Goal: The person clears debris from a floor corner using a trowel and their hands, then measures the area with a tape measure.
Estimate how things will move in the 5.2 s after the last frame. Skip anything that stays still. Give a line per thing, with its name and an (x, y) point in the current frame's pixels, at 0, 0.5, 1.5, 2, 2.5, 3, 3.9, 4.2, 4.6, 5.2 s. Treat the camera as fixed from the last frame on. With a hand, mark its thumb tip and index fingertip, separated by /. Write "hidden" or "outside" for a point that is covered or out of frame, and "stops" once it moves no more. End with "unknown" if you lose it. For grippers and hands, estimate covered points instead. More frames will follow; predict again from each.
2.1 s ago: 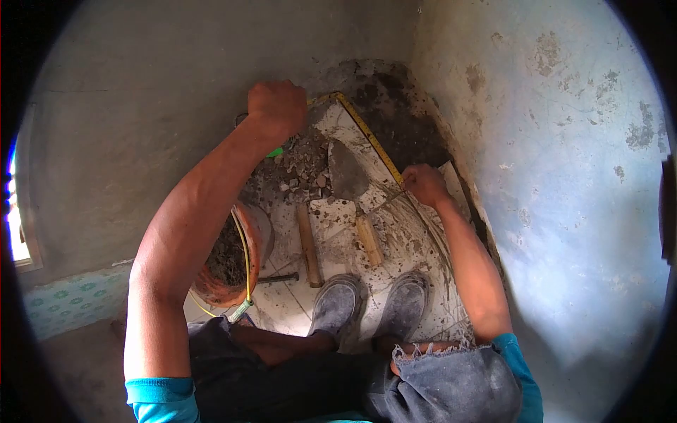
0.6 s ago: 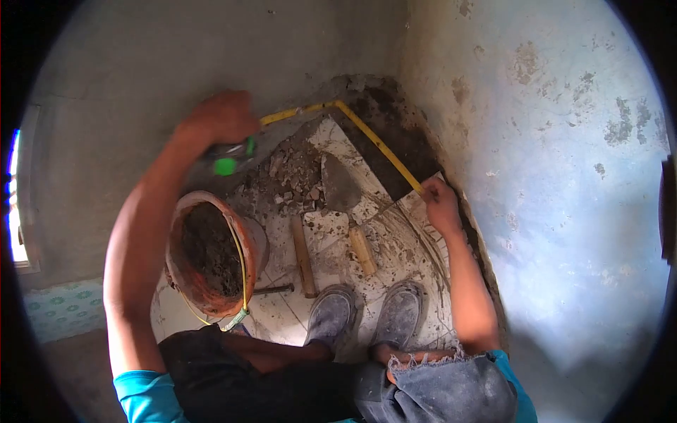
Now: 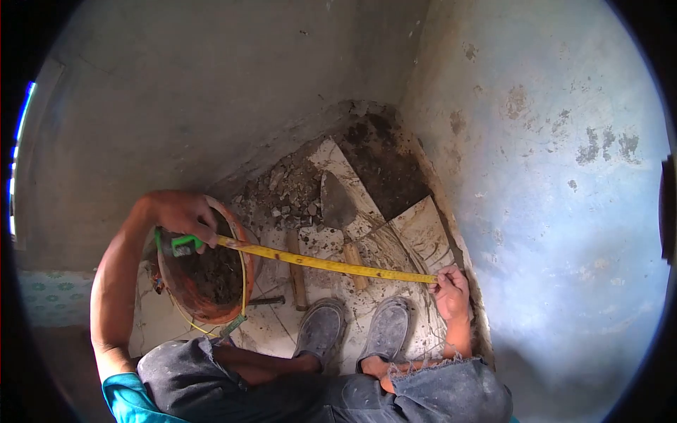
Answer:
green-cased tape measure with yellow blade: (184, 242) (201, 248) (274, 206) (297, 196) (254, 194) (247, 199) (258, 195) stops
left hand: (213, 242)/(209, 245) (230, 244)/(229, 246) (281, 175)/(270, 172) (309, 165)/(298, 168) (279, 170)/(267, 174) (268, 175)/(257, 180) (272, 180)/(265, 171) (273, 176)/(266, 169) stops
right hand: (442, 275)/(443, 271) (419, 267)/(408, 251) (375, 135)/(372, 139) (379, 128)/(375, 130) (379, 137)/(376, 138) (374, 129)/(371, 132) stops

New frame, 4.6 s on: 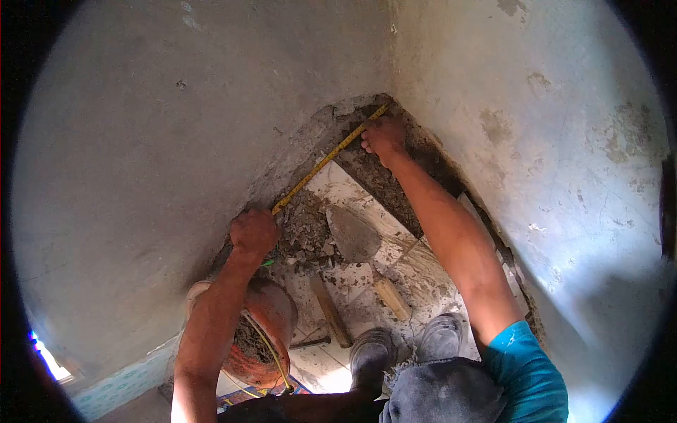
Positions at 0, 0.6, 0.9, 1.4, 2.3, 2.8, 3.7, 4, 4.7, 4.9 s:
green-cased tape measure with yellow blade: (264, 258) (265, 258) (266, 257) (266, 258) (229, 314) (213, 318) (293, 248) (295, 223) (312, 217) (306, 213)
left hand: (271, 229)/(261, 221) (269, 228)/(261, 224) (269, 229)/(263, 226) (270, 230)/(263, 224) (263, 296)/(254, 294) (246, 296)/(233, 286) (301, 220)/(287, 213) (300, 195)/(289, 181) (321, 179)/(317, 173) (316, 176)/(310, 164)
right hand: (368, 124)/(371, 126) (368, 125)/(368, 130) (370, 128)/(371, 132) (369, 126)/(371, 132) (441, 249)/(438, 248) (455, 274)/(452, 270) (456, 197)/(453, 194) (458, 195)/(454, 185) stops

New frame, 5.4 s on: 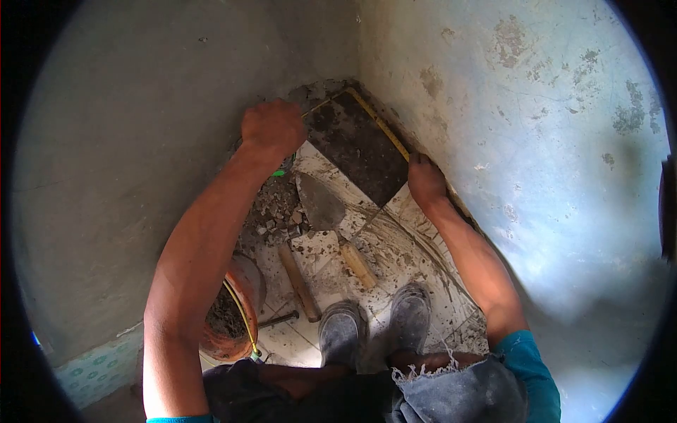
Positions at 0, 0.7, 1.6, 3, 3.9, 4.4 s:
green-cased tape measure with yellow blade: (278, 169) (279, 169) (280, 170) (281, 171) (250, 184) (150, 309)
left hand: (291, 129)/(284, 122) (291, 130)/(284, 124) (292, 128)/(285, 122) (290, 127)/(287, 127) (262, 144)/(250, 142) (171, 287)/(170, 291)
right hand: (417, 168)/(417, 161) (417, 168)/(417, 159) (417, 167)/(417, 160) (420, 169)/(417, 159) (424, 175)/(420, 163) (403, 170)/(402, 169)

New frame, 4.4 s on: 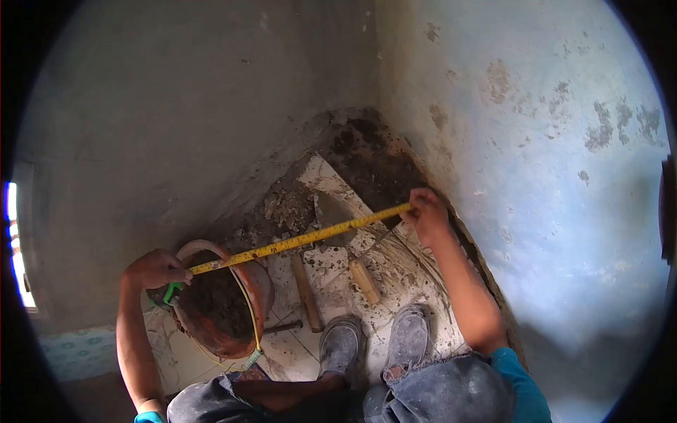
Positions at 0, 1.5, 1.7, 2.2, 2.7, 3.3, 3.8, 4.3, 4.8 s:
green-cased tape measure with yellow blade: (165, 292) (265, 225) (270, 231) (270, 232) (241, 236) (264, 224) (264, 223) (267, 223) (269, 224)
left hand: (188, 277)/(185, 281) (271, 191)/(261, 196) (272, 199)/(262, 201) (276, 200)/(268, 203) (263, 210)/(255, 223) (272, 197)/(260, 200) (274, 199)/(262, 198) stops
right hand: (412, 195)/(411, 194) (369, 127)/(367, 128) (367, 130)/(368, 129) (365, 129)/(361, 130) (367, 139)/(365, 141) (357, 134)/(357, 137) stops

